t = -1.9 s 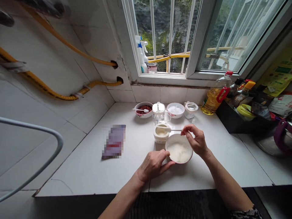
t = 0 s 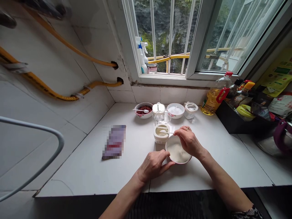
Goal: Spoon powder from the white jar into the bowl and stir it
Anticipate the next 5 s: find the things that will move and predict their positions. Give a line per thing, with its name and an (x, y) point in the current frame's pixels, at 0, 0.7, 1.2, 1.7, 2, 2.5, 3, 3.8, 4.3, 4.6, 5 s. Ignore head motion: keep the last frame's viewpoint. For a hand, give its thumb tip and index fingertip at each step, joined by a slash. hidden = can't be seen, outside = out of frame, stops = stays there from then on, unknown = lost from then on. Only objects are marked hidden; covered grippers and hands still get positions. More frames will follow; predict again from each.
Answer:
small white plastic spoon: (167, 133) (175, 148) (176, 145) (177, 148) (178, 144) (173, 127) (177, 137) (178, 142) (177, 135) (171, 130) (172, 128)
right hand: (178, 134)/(174, 137) (182, 142)/(179, 145) (184, 137)/(183, 140) (184, 141)/(184, 145) (187, 135)/(185, 137) (184, 128)/(183, 128) (189, 132)/(187, 136) (187, 135)/(186, 137) (186, 131)/(185, 131) (181, 131)/(180, 133) (183, 130)/(180, 134)

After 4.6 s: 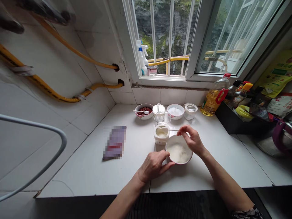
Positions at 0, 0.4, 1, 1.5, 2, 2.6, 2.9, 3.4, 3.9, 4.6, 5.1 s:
small white plastic spoon: (171, 130) (171, 129) (172, 131) (183, 147) (180, 148) (174, 134) (169, 133) (181, 145) (178, 147) (177, 138) (168, 133)
right hand: (180, 131)/(179, 133) (182, 131)/(180, 134) (183, 132)/(182, 136) (189, 138)/(189, 142) (186, 138)/(187, 140) (184, 131)/(183, 132) (178, 134)/(177, 136) (188, 137)/(188, 140) (185, 138)/(185, 140) (187, 132)/(186, 133) (178, 135)/(175, 138)

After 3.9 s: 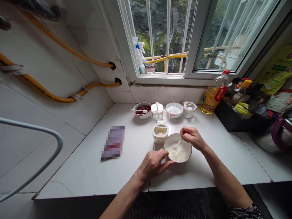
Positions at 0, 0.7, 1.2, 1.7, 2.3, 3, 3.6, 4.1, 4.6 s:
small white plastic spoon: (177, 145) (176, 136) (167, 132) (176, 146) (177, 142) (172, 131) (175, 132) (175, 144) (176, 142)
right hand: (184, 136)/(184, 138) (186, 131)/(185, 131) (177, 133)/(174, 137) (182, 139)/(181, 142) (184, 135)/(183, 137) (183, 129)/(182, 129) (186, 130)/(184, 132) (182, 138)/(180, 141) (184, 134)/(182, 136)

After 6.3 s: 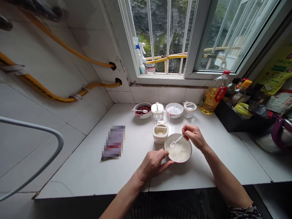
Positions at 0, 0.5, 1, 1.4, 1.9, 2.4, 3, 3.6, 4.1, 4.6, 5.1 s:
small white plastic spoon: (177, 141) (175, 135) (168, 131) (174, 147) (176, 140) (171, 129) (177, 139) (176, 140) (174, 135) (167, 131) (175, 147)
right hand: (185, 133)/(184, 135) (185, 130)/(183, 131) (179, 134)/(174, 136) (181, 140)/(179, 144) (185, 133)/(184, 134) (182, 128)/(181, 129) (185, 133)/(183, 137) (185, 134)/(183, 136) (184, 130)/(183, 131) (178, 133)/(174, 136) (181, 140)/(179, 144)

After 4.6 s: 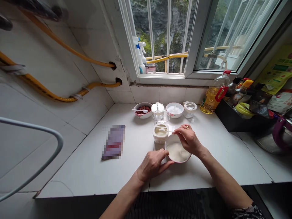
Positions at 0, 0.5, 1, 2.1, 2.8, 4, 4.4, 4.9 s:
small white plastic spoon: (167, 131) (175, 147) (177, 142) (175, 133) (176, 134) (176, 137) (169, 129) (177, 140)
right hand: (178, 133)/(174, 136) (181, 140)/(179, 144) (185, 133)/(184, 135) (185, 129)/(184, 130) (187, 131)/(185, 134) (186, 132)/(185, 132) (178, 131)/(176, 133) (185, 136)/(183, 140)

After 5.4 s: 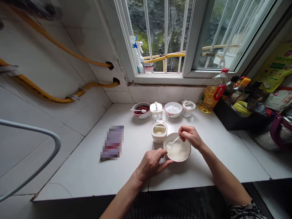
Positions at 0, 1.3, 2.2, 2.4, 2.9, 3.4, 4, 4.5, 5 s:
small white plastic spoon: (173, 142) (170, 128) (175, 140) (176, 139) (167, 130) (175, 139) (174, 140) (174, 133) (166, 131)
right hand: (182, 135)/(180, 137) (182, 129)/(179, 131) (184, 132)/(183, 134) (184, 131)/(183, 133) (177, 131)/(175, 133) (183, 134)/(181, 138) (182, 133)/(181, 135) (183, 129)/(182, 130) (177, 132)/(173, 136)

